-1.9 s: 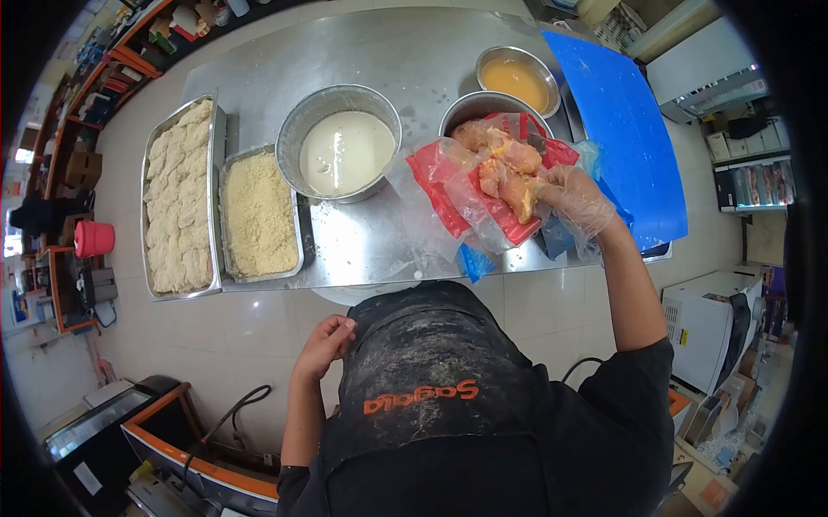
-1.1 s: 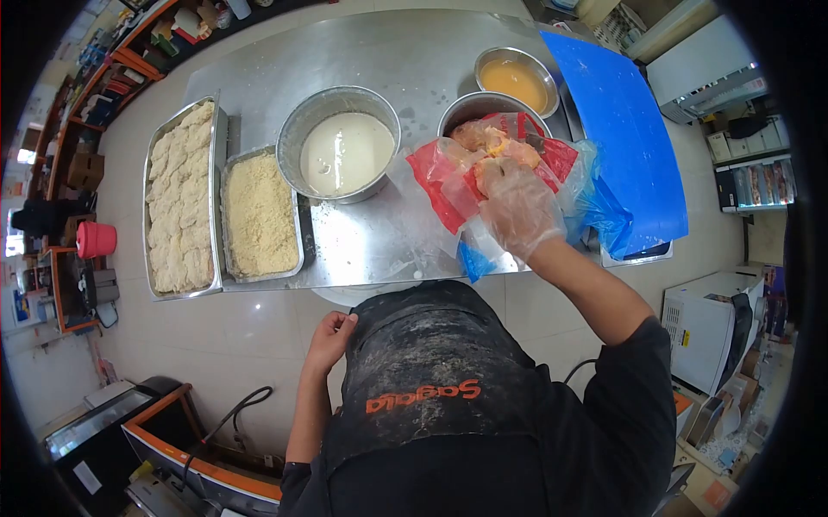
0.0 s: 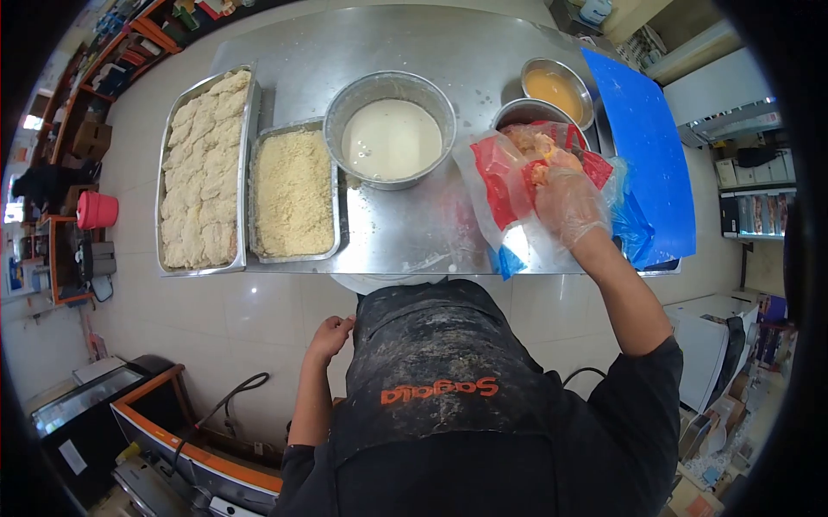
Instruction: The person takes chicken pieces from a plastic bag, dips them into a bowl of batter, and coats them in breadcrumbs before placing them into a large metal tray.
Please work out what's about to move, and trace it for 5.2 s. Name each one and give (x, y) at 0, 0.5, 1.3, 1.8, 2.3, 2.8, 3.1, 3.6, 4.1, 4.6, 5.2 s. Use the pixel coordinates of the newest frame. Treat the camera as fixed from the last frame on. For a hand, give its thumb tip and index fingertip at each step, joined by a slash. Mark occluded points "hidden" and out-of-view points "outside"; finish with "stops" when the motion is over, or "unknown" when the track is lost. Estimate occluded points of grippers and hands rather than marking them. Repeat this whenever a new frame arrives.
chicken piece (first): (541, 172) (502, 140) (363, 136) (353, 125) (346, 120) (329, 121) (312, 131) (223, 156) (214, 184) (214, 184) hidden
left hand: (353, 317)/(349, 331) (299, 355)/(302, 369) (264, 346)/(269, 358) (261, 344)/(267, 356) (268, 354)/(274, 367) (260, 343)/(267, 354) (263, 348)/(269, 359) (262, 346)/(268, 358) (267, 349)/(272, 361) (268, 348)/(273, 360) (277, 370)/(283, 375)
right hand: (542, 189)/(549, 186) (560, 145)/(572, 162) (391, 130)/(414, 131) (377, 146)/(395, 141) (379, 117)/(398, 115) (379, 102)/(393, 100) (363, 110)/(382, 108) (267, 155)/(273, 156) (269, 239)/(301, 199) (276, 182)/(283, 150) (307, 164)/(304, 147)

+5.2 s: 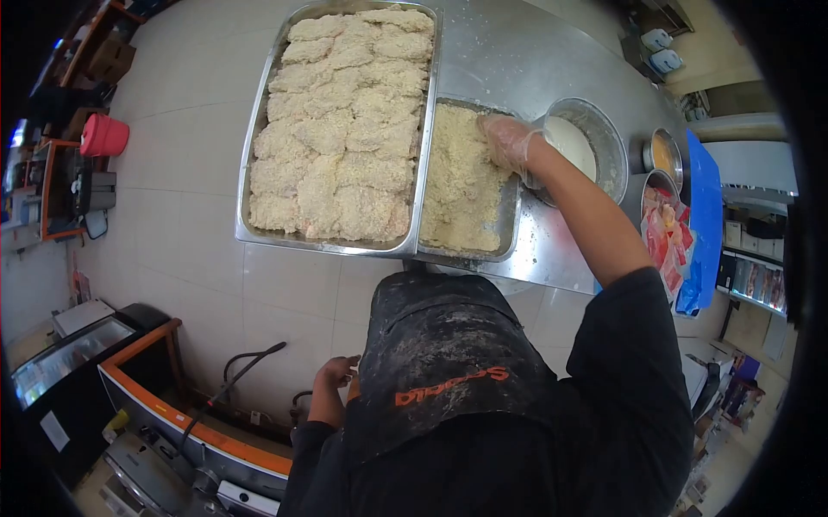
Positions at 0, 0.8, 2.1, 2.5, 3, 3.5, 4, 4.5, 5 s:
chicken piece (first): hidden hidden hidden (473, 162) (468, 162) (473, 162) (479, 161) (486, 160) (470, 178)
left hand: (357, 360)/(360, 364) (342, 331)/(342, 341) (350, 345)/(353, 354) (352, 352)/(355, 361) (352, 354)/(356, 362) (342, 339)/(344, 347) (349, 337)/(352, 343) (353, 348)/(356, 357) (360, 339)/(362, 345)
right hand: (488, 153)/(482, 131) (481, 166)/(501, 133) (479, 154)/(469, 139) (482, 141)/(476, 119) (462, 123)/(452, 105) (463, 198)/(482, 155) (482, 151)/(487, 125) (495, 170)/(501, 157) (486, 192)/(485, 171)

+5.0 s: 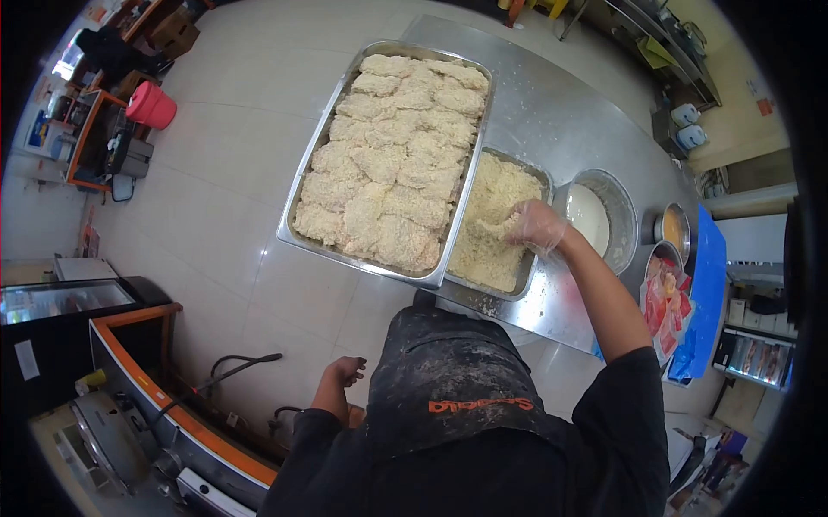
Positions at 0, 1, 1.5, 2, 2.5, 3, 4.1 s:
chicken piece (first): (499, 227) (421, 69) (418, 69) (412, 78) (429, 79) stops
chicken piece (second): hidden hidden hidden hidden hidden (683, 302) (677, 319)
left hand: (364, 362)/(364, 369) (360, 384)/(365, 388) (357, 369)/(363, 371) (364, 385)/(368, 391) (359, 365)/(360, 370) (426, 358)/(419, 362) (463, 389)/(455, 389)
right hand: (511, 242)/(512, 224) (426, 58)/(422, 53) (424, 42)/(432, 42) (401, 70)/(419, 53) (619, 112)/(597, 76) (695, 310)/(694, 303) (685, 317)/(683, 305)

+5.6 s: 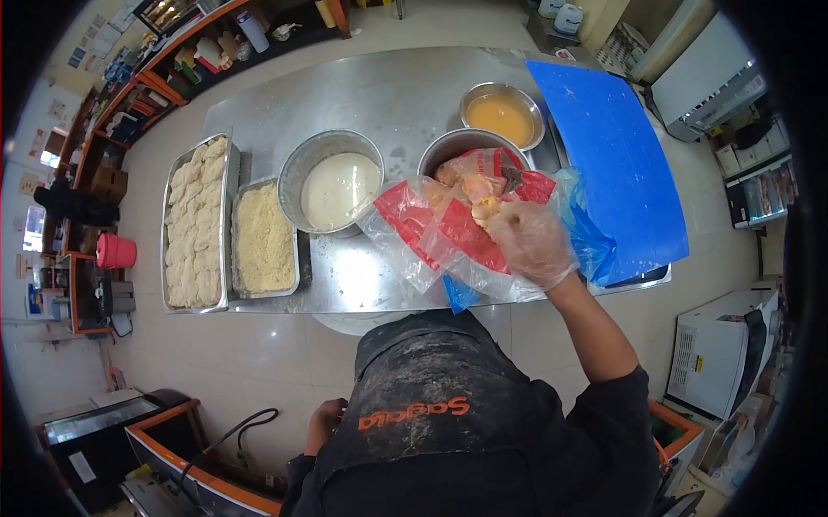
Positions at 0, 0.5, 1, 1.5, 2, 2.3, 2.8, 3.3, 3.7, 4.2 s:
chicken piece (second): (483, 199) (473, 190) (313, 157) (342, 195) (304, 166) (337, 201) (309, 174) (292, 181) (236, 216) (259, 228)
left hand: (344, 404)/(348, 404) (350, 405)/(356, 406) (330, 402)/(334, 407) (297, 400)/(302, 406) (283, 391)/(290, 398) (276, 385)/(282, 390) stops
right hand: (502, 231)/(497, 223) (496, 219)/(501, 213) (309, 141)/(332, 141) (353, 183)/(363, 183) (291, 169)/(312, 172) (331, 205)/(344, 203) (296, 157)/(314, 154) (273, 176)/(292, 170) (230, 232)/(240, 234) (261, 269)/(278, 247)

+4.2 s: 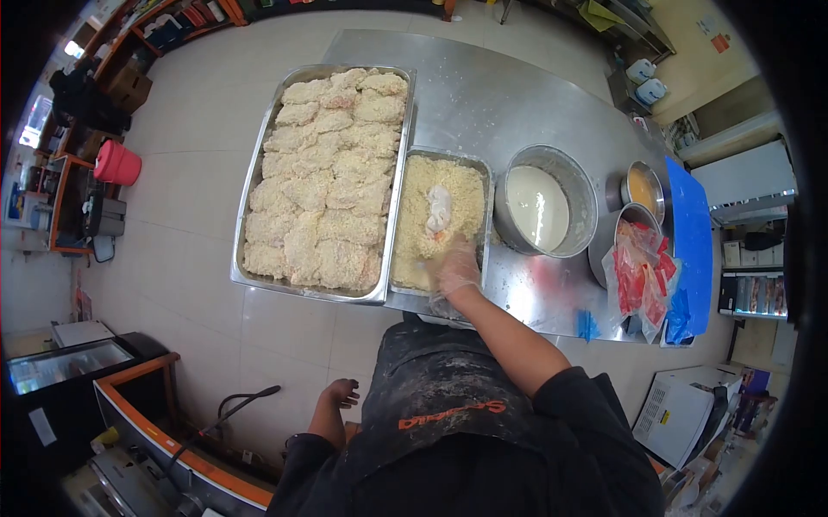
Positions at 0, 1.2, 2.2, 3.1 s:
right hand: (428, 261)/(455, 241) (412, 220)/(415, 179) (406, 202)/(429, 170) (425, 235)/(437, 193)

